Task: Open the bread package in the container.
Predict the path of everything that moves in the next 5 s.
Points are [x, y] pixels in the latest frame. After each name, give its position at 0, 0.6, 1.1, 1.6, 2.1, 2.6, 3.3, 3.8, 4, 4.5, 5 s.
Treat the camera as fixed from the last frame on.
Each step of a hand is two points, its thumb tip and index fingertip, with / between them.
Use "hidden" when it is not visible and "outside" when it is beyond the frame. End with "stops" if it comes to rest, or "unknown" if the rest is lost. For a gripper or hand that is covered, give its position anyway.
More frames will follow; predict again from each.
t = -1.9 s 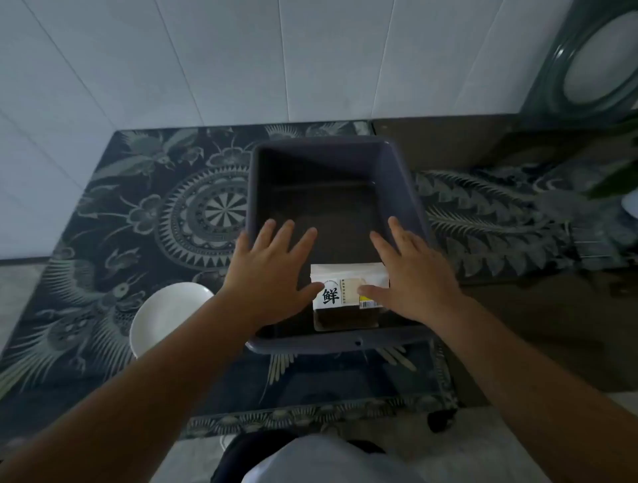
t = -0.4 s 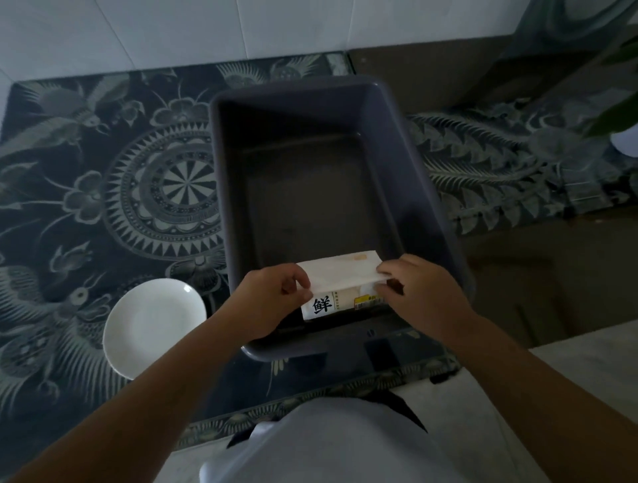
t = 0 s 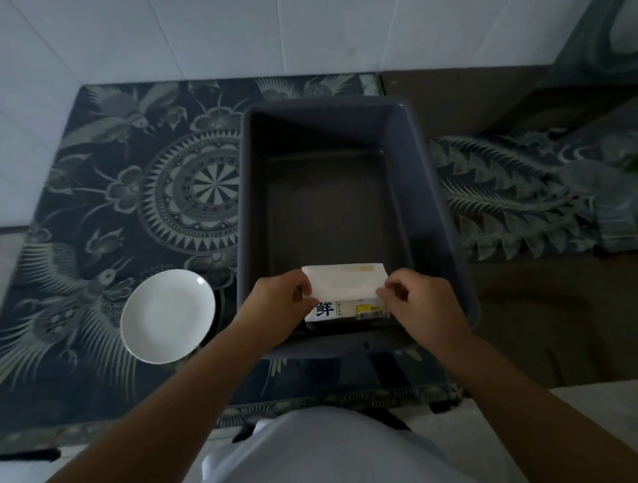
white paper bread bag: [345, 294] [348, 297] [348, 297] [348, 296] [349, 296] [349, 301] [354, 300] [355, 298] [356, 298] [358, 298] [359, 278]
left hand: [313, 296]/[308, 296] [310, 294]/[306, 294] [287, 291]/[294, 282] [291, 294]/[299, 287] [299, 288]/[302, 281] [302, 282]/[309, 279] [315, 272]/[323, 263] [320, 282]/[333, 258] [321, 278]/[332, 258] [322, 267]/[326, 277] [327, 233]/[331, 243]
right hand: [381, 290]/[387, 289] [380, 290]/[389, 288] [401, 287]/[394, 281] [403, 284]/[394, 280] [391, 283]/[391, 284] [388, 277]/[381, 273] [382, 273]/[381, 265] [383, 262]/[373, 254] [380, 273]/[375, 256] [386, 262]/[387, 270] [386, 233]/[381, 236]

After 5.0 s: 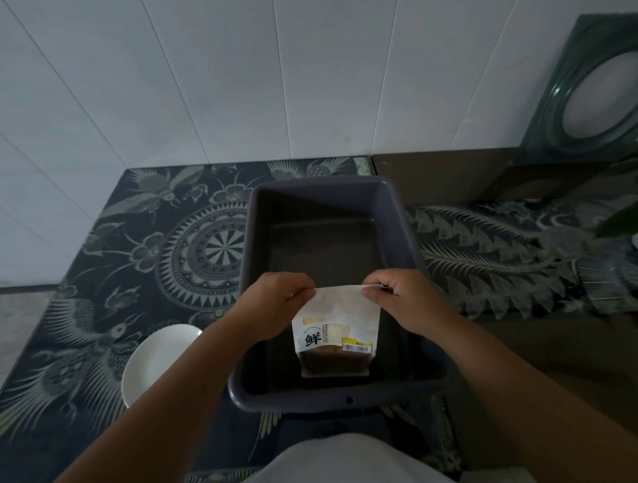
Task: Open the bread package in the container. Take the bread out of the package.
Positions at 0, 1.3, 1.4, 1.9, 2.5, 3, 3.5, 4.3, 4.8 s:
white paper bread bag: [336, 330] [343, 320] [342, 318] [339, 318] [339, 317] [340, 318] [341, 318] [340, 315] [353, 312]
stack of brown bread slices: [335, 361] [337, 311] [337, 310] [333, 309] [334, 311] [334, 316] [338, 316] [334, 320] [323, 323]
left hand: [311, 289]/[314, 298] [319, 339]/[321, 331] [319, 342]/[323, 333] [324, 344]/[332, 320] [309, 338]/[311, 322] [308, 340]/[310, 324] [316, 337]/[317, 322] [303, 346]/[317, 336] [300, 356]/[332, 337]
right hand: [362, 290]/[357, 292] [370, 276]/[364, 280] [377, 271]/[370, 273] [345, 327]/[341, 313] [375, 337]/[380, 320] [383, 349]/[383, 327] [376, 345]/[380, 329] [351, 300]/[351, 302] [334, 322]/[334, 317]

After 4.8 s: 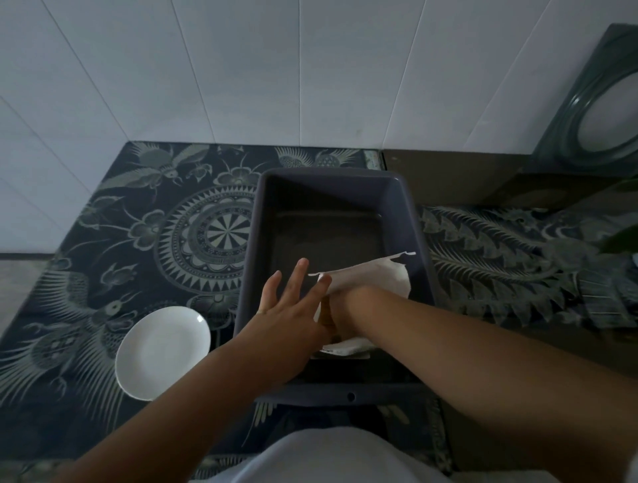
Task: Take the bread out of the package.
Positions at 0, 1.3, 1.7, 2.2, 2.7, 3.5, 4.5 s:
white paper bread bag: [361, 309] [367, 321] [375, 330] [375, 323] [367, 317] [351, 322] [339, 312]
stack of brown bread slices: [328, 317] hidden hidden hidden hidden [374, 263] [371, 243]
left hand: [306, 349]/[340, 333] [337, 349]/[348, 330] [355, 347]/[347, 316] [361, 333]/[358, 275] [368, 338]/[356, 268] [376, 300]/[365, 241] [368, 233]/[354, 203]
right hand: [340, 317]/[339, 311] [325, 330]/[332, 313] [329, 331]/[330, 319] [338, 328]/[341, 313] [358, 314]/[356, 300] [385, 279]/[375, 241] [428, 200]/[407, 172]

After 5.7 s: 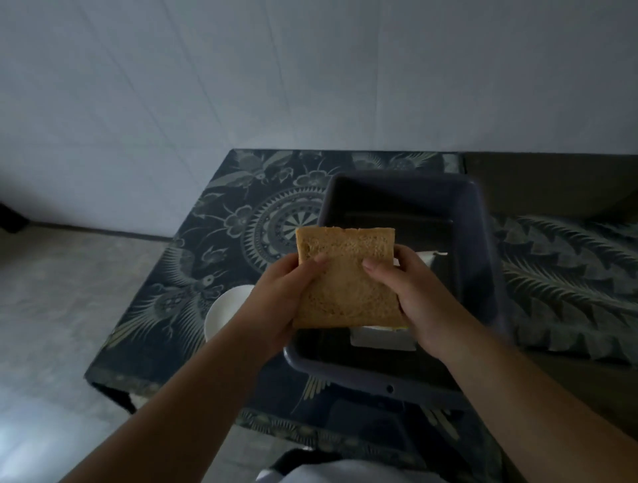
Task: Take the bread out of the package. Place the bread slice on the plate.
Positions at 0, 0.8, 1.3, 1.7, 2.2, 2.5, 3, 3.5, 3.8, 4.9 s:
stack of brown bread slices: [347, 278] [203, 272] [230, 280] [235, 292] [236, 297] [237, 296] [238, 296] [234, 292] [235, 292] [237, 297]
left hand: [325, 253]/[338, 257] [181, 253]/[200, 256] [214, 263]/[226, 265] [226, 277]/[231, 277] [228, 294]/[232, 285] [230, 289]/[235, 284] [225, 292]/[231, 288] [222, 289]/[232, 285] [220, 291]/[228, 286] [225, 305]/[227, 291]
right hand: [367, 261]/[365, 245] [211, 262]/[228, 252] [236, 273]/[257, 267] [240, 284]/[254, 276] [238, 293]/[253, 282] [240, 289]/[255, 281] [244, 294]/[261, 290] [232, 292]/[256, 288] [239, 296]/[254, 293] [237, 300]/[252, 294]

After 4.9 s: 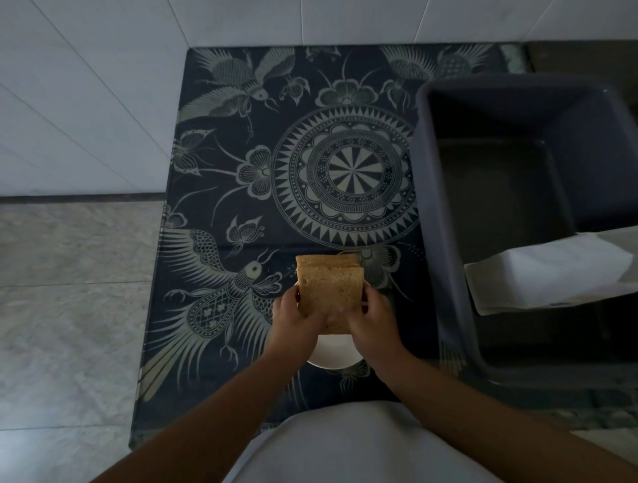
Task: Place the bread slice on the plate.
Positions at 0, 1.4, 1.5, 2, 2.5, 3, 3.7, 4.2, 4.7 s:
stack of brown bread slices: [330, 293] [332, 308] [332, 310] [331, 315] [331, 319] stops
left hand: [323, 310]/[304, 285] [330, 347]/[306, 314] [327, 352]/[307, 319] [331, 365]/[309, 329] [323, 364]/[310, 329] [296, 319]/[312, 310] [295, 315]/[318, 302] [302, 330]/[314, 313] [307, 336]/[314, 318]
right hand: [339, 300]/[345, 283] [339, 329]/[348, 315] [339, 335]/[348, 320] [337, 353]/[348, 330] [344, 354]/[344, 340] [374, 309]/[357, 301] [380, 314]/[366, 303] [372, 319]/[360, 305] [355, 333]/[347, 313]

